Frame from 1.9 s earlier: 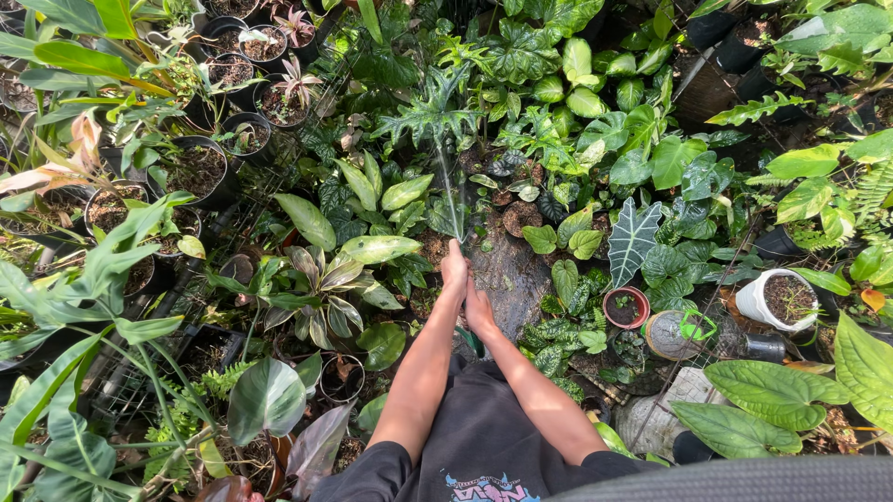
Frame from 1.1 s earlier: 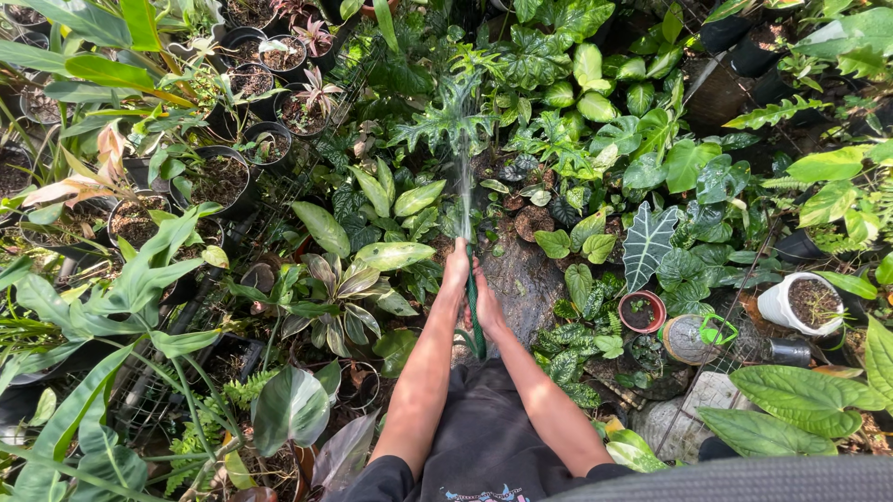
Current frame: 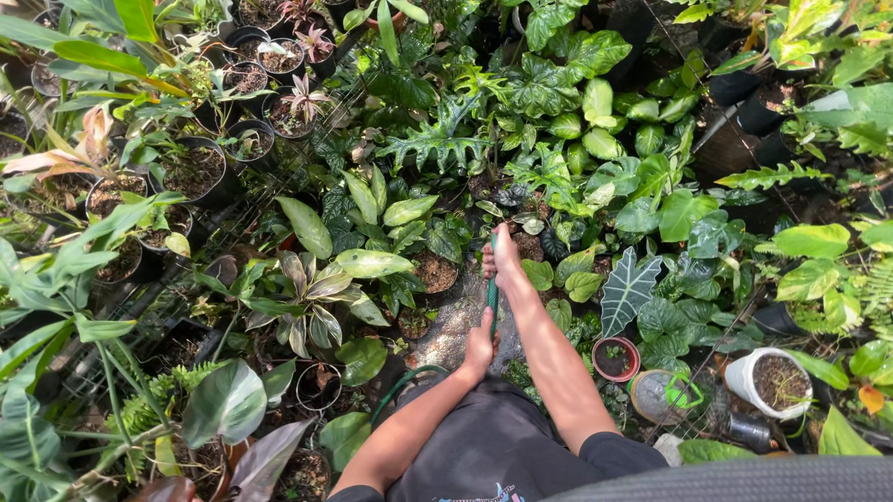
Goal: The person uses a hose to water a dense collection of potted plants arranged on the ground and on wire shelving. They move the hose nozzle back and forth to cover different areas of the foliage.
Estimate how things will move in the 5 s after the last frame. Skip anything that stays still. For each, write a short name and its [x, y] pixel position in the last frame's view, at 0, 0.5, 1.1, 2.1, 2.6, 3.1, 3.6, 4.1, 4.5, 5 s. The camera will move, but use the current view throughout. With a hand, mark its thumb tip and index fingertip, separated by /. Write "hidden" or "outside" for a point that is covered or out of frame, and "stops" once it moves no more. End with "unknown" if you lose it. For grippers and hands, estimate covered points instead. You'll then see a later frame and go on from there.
green garden hose: [493, 296] [497, 311] [502, 316] [502, 320] [501, 322] [502, 322] [515, 300] [530, 299] [514, 305] [511, 306]
left hand: [486, 308]/[493, 343] [490, 324]/[498, 354] [504, 333]/[505, 364] [501, 336]/[501, 368] [501, 337]/[500, 369] [501, 337]/[499, 370] [515, 315]/[516, 347] [530, 315]/[529, 350] [517, 322]/[519, 353] [514, 323]/[516, 356]
right hand: [497, 228]/[492, 248] [501, 243]/[498, 265] [504, 252]/[500, 273] [509, 257]/[507, 277] [510, 258]/[506, 280] [513, 257]/[509, 281] [520, 232]/[518, 256] [541, 227]/[537, 253] [527, 233]/[523, 258] [528, 236]/[521, 260]

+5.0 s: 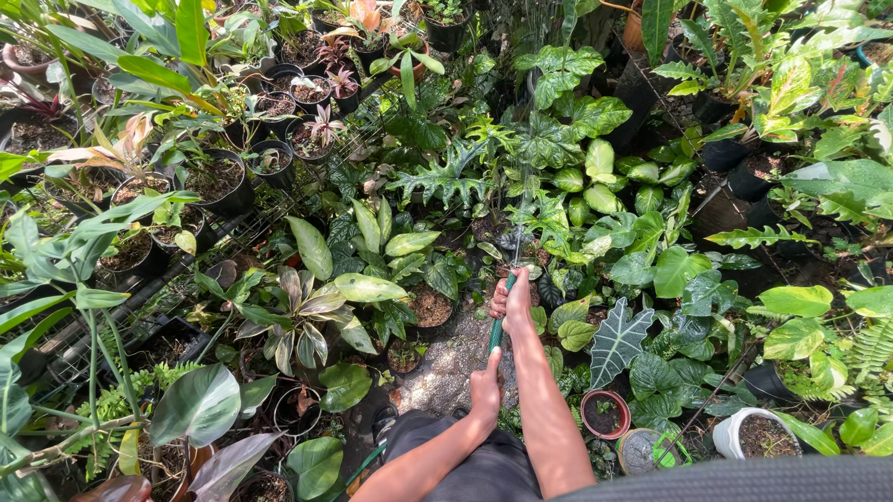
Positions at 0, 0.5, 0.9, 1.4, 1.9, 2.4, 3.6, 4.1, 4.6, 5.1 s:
green garden hose: [495, 333] [482, 334] [476, 333] [459, 335] [436, 350] [437, 359] [425, 349] [421, 352] [437, 323] [449, 307]
left hand: [496, 350]/[496, 384] [482, 351]/[482, 384] [475, 348]/[476, 380] [457, 352]/[458, 382] [434, 366]/[430, 400] [434, 374]/[432, 408] [419, 366]/[428, 383] [417, 367]/[414, 399] [435, 340]/[436, 371] [448, 323]/[447, 355]
right hand: [516, 268]/[508, 290] [498, 267]/[492, 292] [498, 266]/[488, 290] [481, 269]/[472, 293] [461, 283]/[450, 306] [461, 294]/[450, 315] [449, 284]/[439, 307] [443, 287]/[435, 310] [456, 259]/[449, 283] [464, 240]/[458, 264]

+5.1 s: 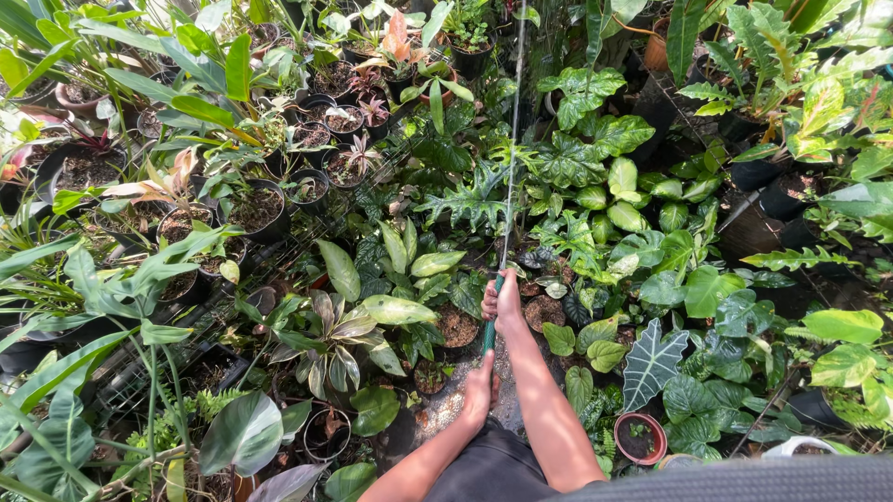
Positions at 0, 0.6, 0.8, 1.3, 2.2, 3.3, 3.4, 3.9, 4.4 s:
green garden hose: [490, 336] [491, 346] [488, 347] [484, 350] [472, 349] [429, 351] [424, 354] [404, 366] [379, 380]
left hand: [488, 352]/[488, 386] [505, 361]/[494, 384] [503, 363]/[493, 381] [498, 366]/[490, 383] [487, 365]/[480, 382] [447, 362]/[445, 383] [442, 364]/[440, 384] [426, 373]/[426, 392] [403, 386]/[407, 403]
right hand: [504, 269]/[498, 293] [504, 270]/[500, 295] [502, 272]/[496, 296] [499, 275]/[492, 299] [483, 275]/[477, 299] [417, 277]/[419, 302] [410, 279]/[413, 304] [379, 294]/[387, 318] [341, 314]/[351, 337]

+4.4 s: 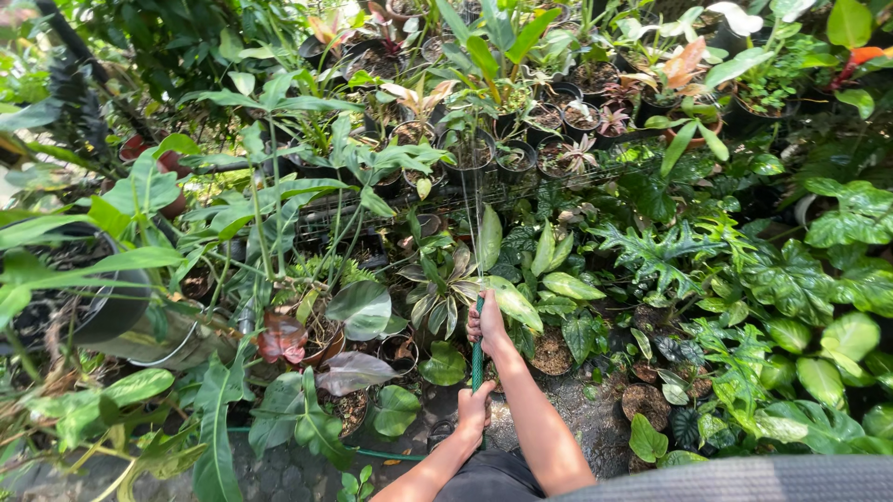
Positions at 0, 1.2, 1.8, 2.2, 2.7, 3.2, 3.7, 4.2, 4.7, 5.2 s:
green garden hose: [477, 364] [472, 366] [464, 366] [485, 372] [526, 388] [553, 405] [548, 407] [549, 411] stops
left hand: [492, 384]/[486, 399] [488, 386]/[481, 402] [479, 384]/[473, 400] [499, 392]/[492, 407] [534, 408]/[523, 425] [557, 428]/[546, 444] [554, 431]/[539, 445] [552, 435]/[539, 447] [556, 441]/[537, 453] [550, 443]/[535, 448]
right hand: [484, 290]/[480, 314] [481, 291]/[476, 316] [467, 291]/[464, 317] [499, 298]/[494, 321] [563, 318]/[549, 341] [606, 345]/[588, 365] [598, 346]/[581, 366] [597, 344]/[581, 366] [611, 357]/[595, 377] [609, 358]/[590, 378]

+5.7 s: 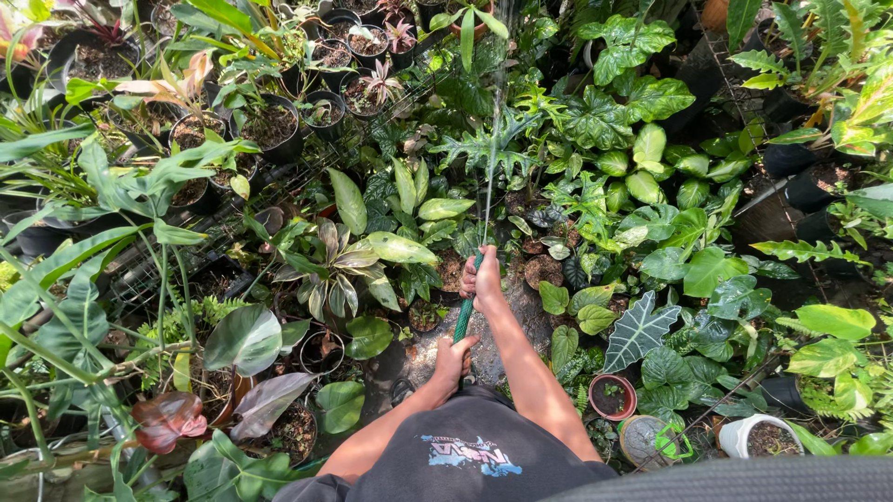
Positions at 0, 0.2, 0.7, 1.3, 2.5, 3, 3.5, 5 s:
green garden hose: [463, 319] [461, 321] [459, 325] [465, 321] [463, 295] [459, 291] [460, 295] [436, 299]
left hand: [477, 338]/[465, 351] [475, 337]/[463, 350] [473, 341]/[460, 355] [477, 334]/[468, 354] [454, 298]/[459, 325] [452, 294]/[457, 319] [454, 295]/[458, 320] [429, 299]/[439, 324]
right hand: [485, 246]/[477, 270] [482, 246]/[474, 271] [482, 252]/[473, 275] [484, 242]/[475, 268] [473, 241]/[467, 265] [469, 238]/[464, 261] [472, 239]/[465, 263] [437, 241]/[435, 268]

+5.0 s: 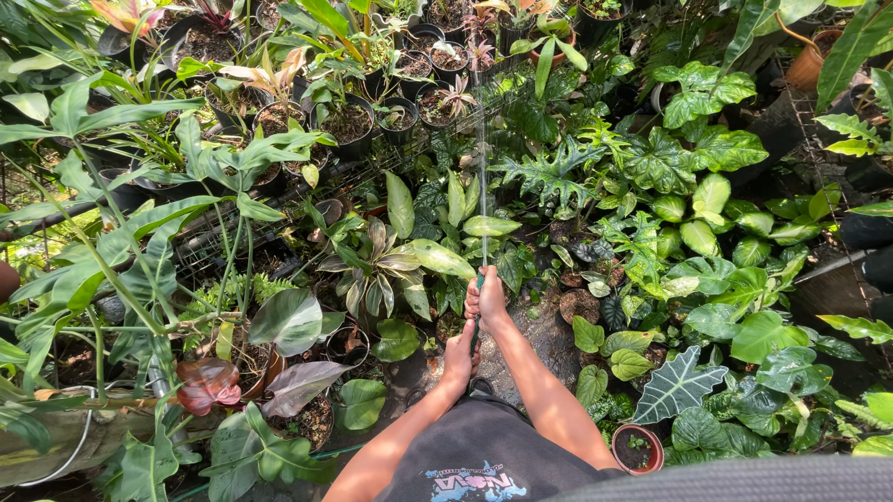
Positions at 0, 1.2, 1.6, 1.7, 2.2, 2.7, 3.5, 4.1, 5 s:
green garden hose: [476, 323] [473, 321] [463, 319] [460, 320] [453, 320] [442, 319] [431, 317] [439, 316] [446, 317]
left hand: [469, 322]/[473, 349] [465, 320]/[471, 348] [455, 318]/[462, 345] [451, 318]/[459, 345] [445, 318]/[453, 344] [434, 319]/[445, 343] [423, 317]/[434, 342] [431, 317]/[442, 342] [437, 316]/[448, 342]
right hand: [487, 267]/[481, 292] [479, 264]/[476, 290] [467, 261]/[464, 287] [462, 261]/[459, 287] [452, 260]/[452, 287] [439, 260]/[438, 286] [424, 257]/[426, 284] [435, 258]/[434, 283] [444, 260]/[444, 286]

